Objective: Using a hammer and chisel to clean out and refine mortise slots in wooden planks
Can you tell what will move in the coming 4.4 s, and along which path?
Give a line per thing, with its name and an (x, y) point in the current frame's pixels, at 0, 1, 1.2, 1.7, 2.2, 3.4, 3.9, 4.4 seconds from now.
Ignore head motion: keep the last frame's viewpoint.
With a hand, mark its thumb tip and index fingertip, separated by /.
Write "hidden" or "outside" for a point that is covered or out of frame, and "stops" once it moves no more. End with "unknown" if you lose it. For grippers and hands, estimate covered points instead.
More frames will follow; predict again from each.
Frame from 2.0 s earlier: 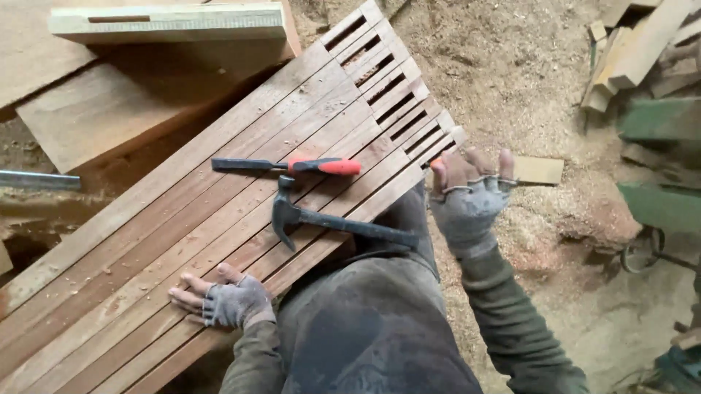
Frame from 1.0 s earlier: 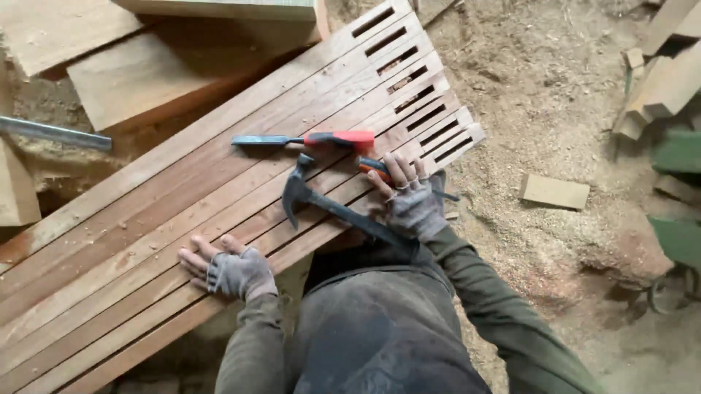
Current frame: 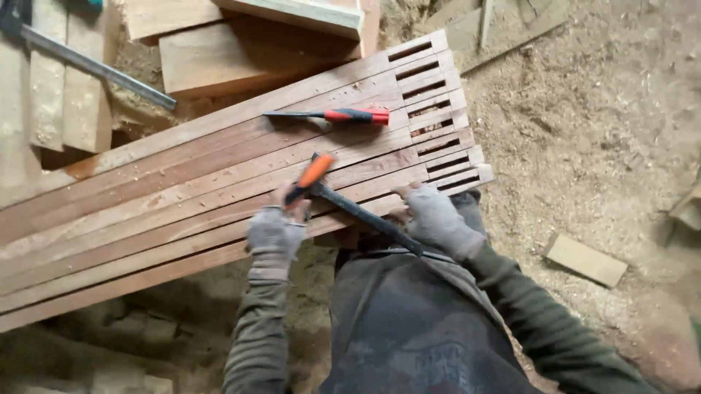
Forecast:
claw hammer: (353, 209) (517, 256) (543, 300) (597, 324) (614, 304) (601, 224) (625, 221) (577, 207)
red-handled chisel: (329, 115) (341, 122) (361, 120) (563, 218) (557, 207) (529, 189) (517, 191) (514, 185)
orange and black chisel: (308, 182) (233, 191) stops
left hand: (303, 204)/(290, 185) (338, 147)/(348, 113) (348, 125)/(349, 116) (571, 221)/(589, 207) (585, 225)/(582, 186) (544, 186)/(540, 174) (538, 184)/(531, 180) (541, 185)/(530, 181)
right hand: (389, 215)/(393, 193) (509, 281)/(523, 283) (527, 311)/(544, 320) (575, 301)/(579, 314) (579, 292)/(592, 308) (580, 215)/(585, 218) (596, 232)/(600, 228) (562, 220)/(581, 222)

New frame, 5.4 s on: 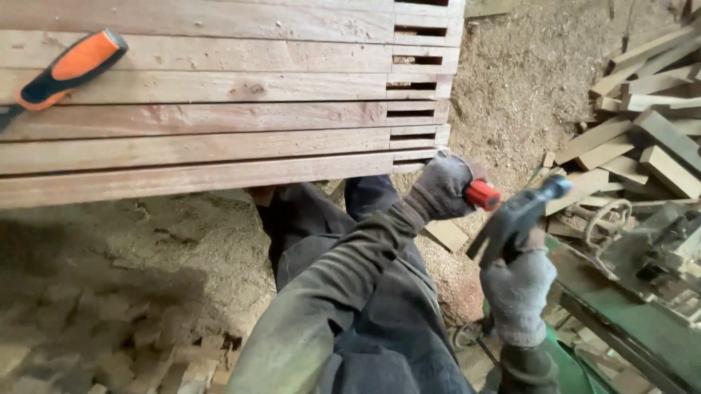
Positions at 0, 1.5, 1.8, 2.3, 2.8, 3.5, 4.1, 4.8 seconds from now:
claw hammer: (515, 224) (530, 243) (538, 248) (543, 234) (491, 212) (562, 278) (550, 270) (540, 289)
red-handled chisel: (471, 189) (491, 195) (487, 195) (477, 188) (459, 181) (475, 201) (468, 191) (518, 246)
left hand: (484, 197)/(483, 185) (517, 190)/(498, 190) (507, 202)/(495, 192) (498, 195)/(486, 187) (482, 181)/(463, 178) (491, 203)/(491, 194) (492, 199)/(493, 188) (575, 285)/(536, 262)
right hand: (502, 236)/(509, 241) (512, 244)/(522, 244) (517, 237)/(520, 238) (508, 222)/(515, 226) (480, 229)/(493, 231) (531, 259)/(534, 267) (536, 266)/(525, 267) (523, 293)/(530, 280)

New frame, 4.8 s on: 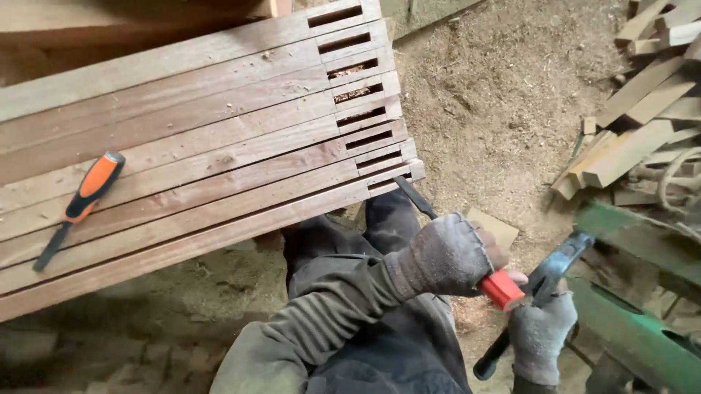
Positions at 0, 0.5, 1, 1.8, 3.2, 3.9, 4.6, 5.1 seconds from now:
claw hammer: (542, 282) (540, 266) (430, 199) (526, 219) (569, 259) (518, 219) (459, 186) (532, 229)
red-handled chisel: (466, 250) (429, 184) (387, 177) (375, 174) (420, 177) (438, 179) (415, 172) (446, 204)
left hand: (523, 280)/(490, 262) (467, 176)/(444, 179) (415, 178)/(407, 171) (399, 157)/(395, 164) (438, 178)/(441, 158) (459, 187)/(461, 165) (434, 179)/(431, 156) (493, 218)/(499, 212)
right hand: (525, 290)/(529, 275) (513, 269)/(522, 262) (448, 239)/(447, 221) (504, 222)/(509, 217) (517, 247)/(530, 246) (489, 219)/(508, 211) (457, 210)/(460, 201) (519, 238)/(525, 236)

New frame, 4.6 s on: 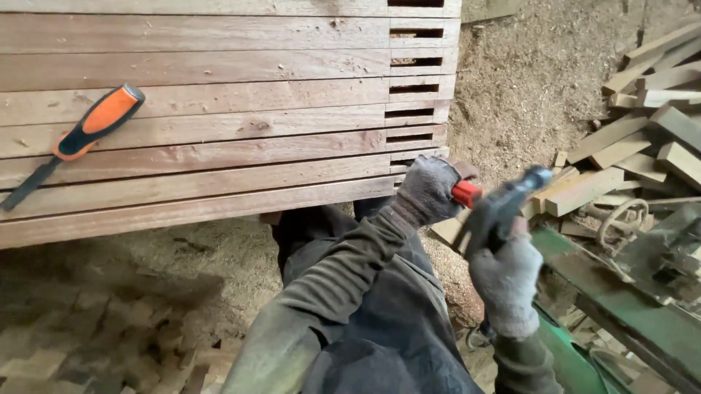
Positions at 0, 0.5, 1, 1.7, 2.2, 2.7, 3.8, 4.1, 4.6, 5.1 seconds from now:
claw hammer: (498, 213) (537, 260) (475, 272) (508, 208) (494, 206) (572, 242) (478, 208) (446, 184) (543, 283) (538, 295)
red-handled chisel: (456, 189) (498, 234) (509, 224) (460, 167) (442, 154) (497, 171) (448, 171) (423, 162) (524, 218) (500, 209)
left hand: (473, 200)/(476, 178) (544, 258)/(548, 252) (550, 248)/(545, 238) (484, 167)/(495, 153) (465, 142)/(467, 137) (526, 176)/(536, 159) (472, 179)/(487, 155) (451, 165)/(460, 152) (561, 241)/(571, 231) (514, 248)/(541, 215)
right hand: (491, 235)/(496, 228) (522, 266)/(529, 265) (478, 268)/(475, 271) (496, 220)/(508, 219) (476, 220)/(487, 228) (548, 236)/(559, 232) (466, 224)/(480, 225) (445, 225)/(460, 219) (527, 288)/(528, 285) (519, 293)/(522, 294)

